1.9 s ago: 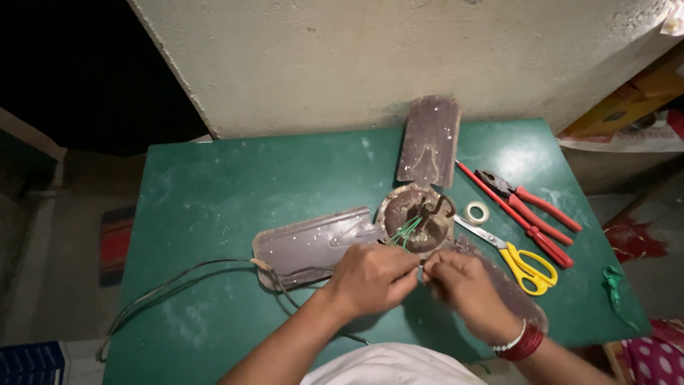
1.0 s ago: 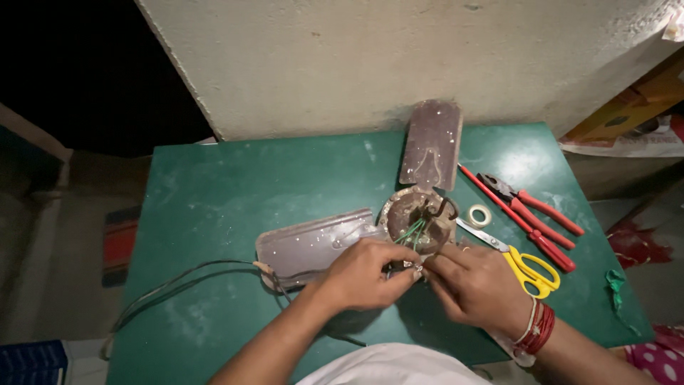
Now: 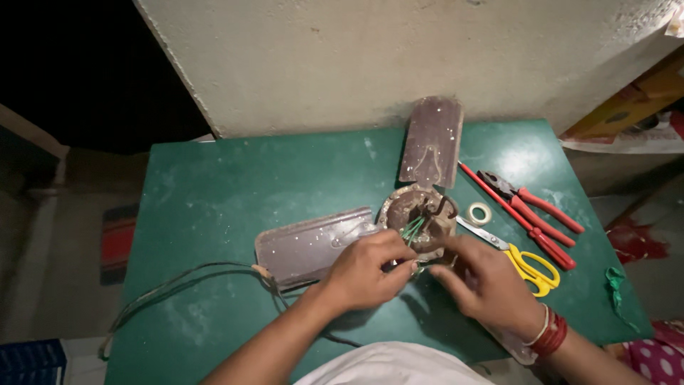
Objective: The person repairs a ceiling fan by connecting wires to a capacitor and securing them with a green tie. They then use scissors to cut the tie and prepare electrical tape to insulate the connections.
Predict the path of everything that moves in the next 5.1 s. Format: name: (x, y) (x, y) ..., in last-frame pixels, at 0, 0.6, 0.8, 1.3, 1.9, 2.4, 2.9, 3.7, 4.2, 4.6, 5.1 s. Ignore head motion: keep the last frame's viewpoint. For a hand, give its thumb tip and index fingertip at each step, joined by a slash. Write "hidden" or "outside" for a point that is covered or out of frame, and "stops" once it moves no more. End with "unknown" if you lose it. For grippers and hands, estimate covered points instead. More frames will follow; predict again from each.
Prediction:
black power cord: (259, 268) (254, 261) (260, 273) (260, 269) (258, 267) (261, 270) (259, 268) (259, 269) (258, 267) (245, 287) (245, 300)
left hand: (410, 269)/(414, 262) (418, 279)/(416, 270) (413, 279)/(416, 233) (400, 272)/(411, 260) (406, 272)/(411, 261) (414, 274)/(412, 267) (411, 265)/(407, 262) (408, 265)/(409, 258) (403, 271)/(403, 264) (385, 280)/(382, 259) (385, 283)/(388, 275)
right hand: (438, 273)/(431, 252) (430, 265)/(435, 279) (438, 268)/(436, 280) (436, 275)/(422, 249) (428, 271)/(421, 264) (427, 256)/(424, 272) (423, 269)/(418, 253) (421, 270)/(418, 254) (418, 258)/(419, 276) (415, 269)/(413, 257) (400, 278)/(403, 262)

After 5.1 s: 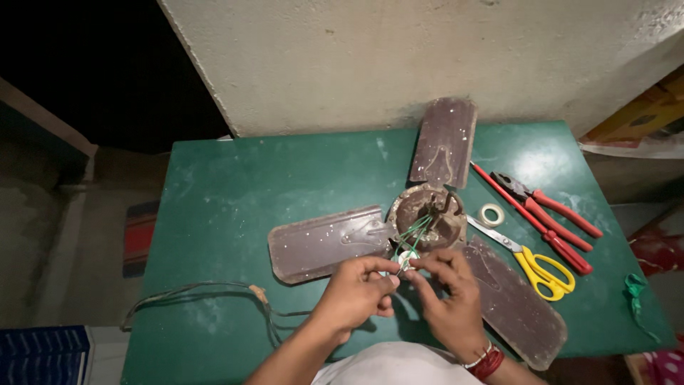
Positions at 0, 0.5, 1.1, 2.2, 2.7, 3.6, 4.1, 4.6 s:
black power cord: (258, 292) (259, 296) (261, 295) (241, 256) stops
roll of white tape: (491, 215) (491, 215) (491, 215) (491, 215) (495, 211) (451, 303) (439, 307) (521, 226)
left hand: (395, 281)/(399, 272) (393, 276)/(400, 270) (388, 277)/(388, 273) (362, 240)/(358, 240) (375, 235)/(343, 209) (434, 311)/(439, 288) (430, 307)/(439, 299) (434, 328)/(426, 303)
right hand: (410, 276)/(414, 260) (410, 273)/(418, 247) (405, 270)/(398, 251) (497, 245)/(509, 252) (486, 223)/(501, 206) (470, 290)/(452, 293) (464, 320)/(444, 316) (536, 238)/(541, 231)

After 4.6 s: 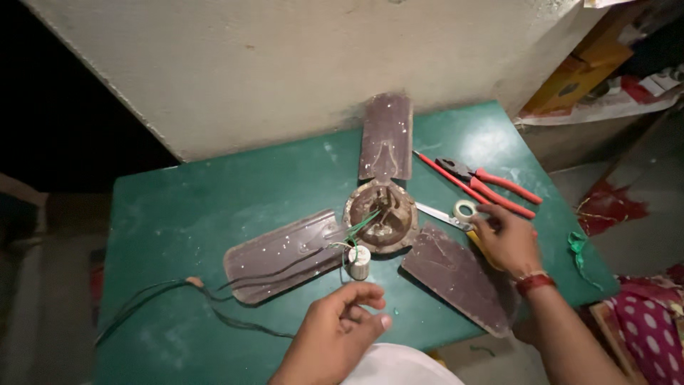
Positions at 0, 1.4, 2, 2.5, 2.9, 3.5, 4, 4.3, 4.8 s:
black power cord: (195, 281) (195, 281) (195, 281) (195, 281) (195, 281) (194, 303) (198, 305) (204, 305) (204, 305)
green plastic tie strip: (578, 250) (396, 293) (401, 284) (384, 304) (370, 306) (431, 283) (349, 277) (346, 275) (345, 267)
left hand: (384, 324)/(378, 301) (404, 309)/(401, 321) (281, 307)/(290, 325) (381, 300)/(378, 295) (358, 297)/(356, 266) (335, 276)/(336, 271) (338, 258)/(338, 282) (338, 260)/(345, 273) (336, 260)/(342, 274)
right hand: (481, 218)/(485, 210) (409, 278)/(416, 267) (447, 264)/(457, 255) (437, 261)/(422, 258) (384, 276)/(382, 277) (350, 269)/(356, 262) (342, 287)/(342, 262) (349, 287)/(343, 257) (351, 269)/(344, 251)

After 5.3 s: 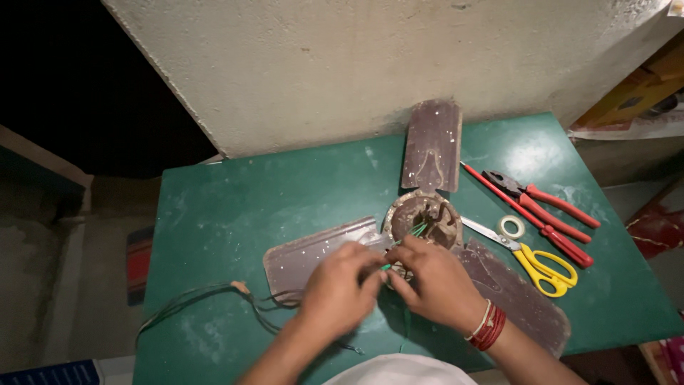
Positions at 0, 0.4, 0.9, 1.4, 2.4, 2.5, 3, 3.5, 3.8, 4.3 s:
black power cord: (240, 287) (239, 287) (233, 291) (239, 305) (241, 291) (242, 290) (241, 293) (242, 292) (241, 287) (235, 279)
green plastic tie strip: (386, 269) (385, 269) (375, 272) (382, 271) (398, 256) (397, 252) (386, 260) (379, 283) (387, 279) (386, 288)
left hand: (380, 273)/(377, 259) (379, 273)/(375, 271) (364, 264)/(365, 265) (370, 277)/(375, 277) (379, 269)/(378, 267) (377, 266)/(376, 263) (377, 262)/(374, 258) (394, 287)/(395, 279) (394, 328)/(388, 282) (403, 366)/(395, 346)
right hand: (389, 278)/(390, 262) (388, 276)/(391, 261) (398, 290)/(382, 279) (389, 273)/(385, 281) (391, 273)/(385, 280) (390, 272)/(385, 278) (391, 269)/(382, 268) (389, 276)/(377, 269) (404, 284)/(387, 281) (401, 278)/(389, 277)

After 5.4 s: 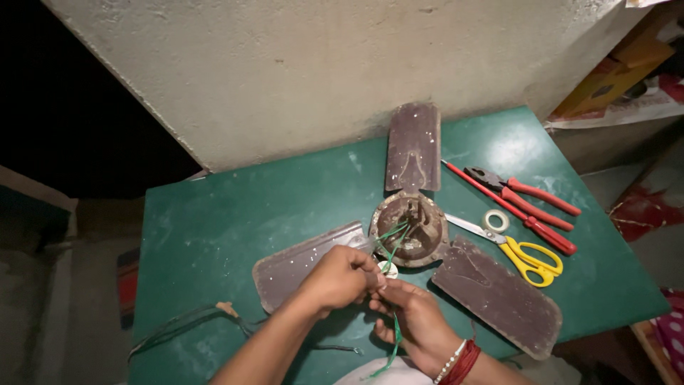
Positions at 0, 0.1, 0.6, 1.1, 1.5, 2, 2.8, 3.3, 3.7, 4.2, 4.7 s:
black power cord: (226, 308) (228, 308) (225, 304) (225, 310) (236, 328) (229, 307) (234, 305) (234, 309) (236, 309) (236, 312) (228, 306)
green plastic tie strip: (397, 321) (394, 317) (370, 266) (367, 269) (367, 264) (363, 256) (395, 253) (386, 281) (440, 296) (431, 288) (383, 280)
left hand: (378, 278)/(382, 284) (373, 275)/(378, 280) (363, 275)/(360, 275) (367, 280)/(361, 284) (367, 277)/(369, 282) (366, 254)/(364, 267) (393, 276)/(383, 275) (399, 313)/(395, 287) (389, 281)/(380, 280) (385, 277)/(382, 279) (376, 273)/(369, 275)
right hand: (384, 285)/(376, 287) (382, 282)/(373, 285) (375, 271)/(379, 280) (381, 272)/(377, 276) (380, 271)/(376, 276) (374, 272)/(367, 276) (382, 281)/(368, 280) (408, 285)/(393, 284) (404, 288)/(396, 284) (396, 284)/(398, 281) (390, 285)/(397, 293)

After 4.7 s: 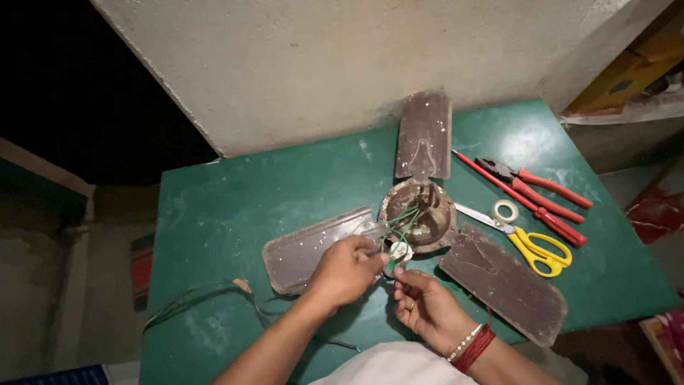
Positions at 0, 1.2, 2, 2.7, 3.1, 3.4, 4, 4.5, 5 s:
green plastic tie strip: (392, 265) (381, 249) (395, 265) (385, 259) (384, 257) (380, 257) (380, 256) (380, 255) (416, 316)
left hand: (386, 258)/(378, 260) (370, 243)/(375, 240) (384, 268)/(384, 264) (371, 249)/(375, 254) (370, 256)/(375, 261) (370, 246)/(373, 247) (392, 261)/(384, 240) (408, 305)/(407, 292) (397, 267)/(383, 263)
right hand: (399, 272)/(405, 279) (393, 276)/(385, 271) (385, 291)/(378, 288) (381, 276)/(380, 282) (400, 257)/(385, 258) (389, 259)/(381, 262) (393, 262)/(383, 259) (392, 257)/(383, 265) (399, 268)/(391, 269)

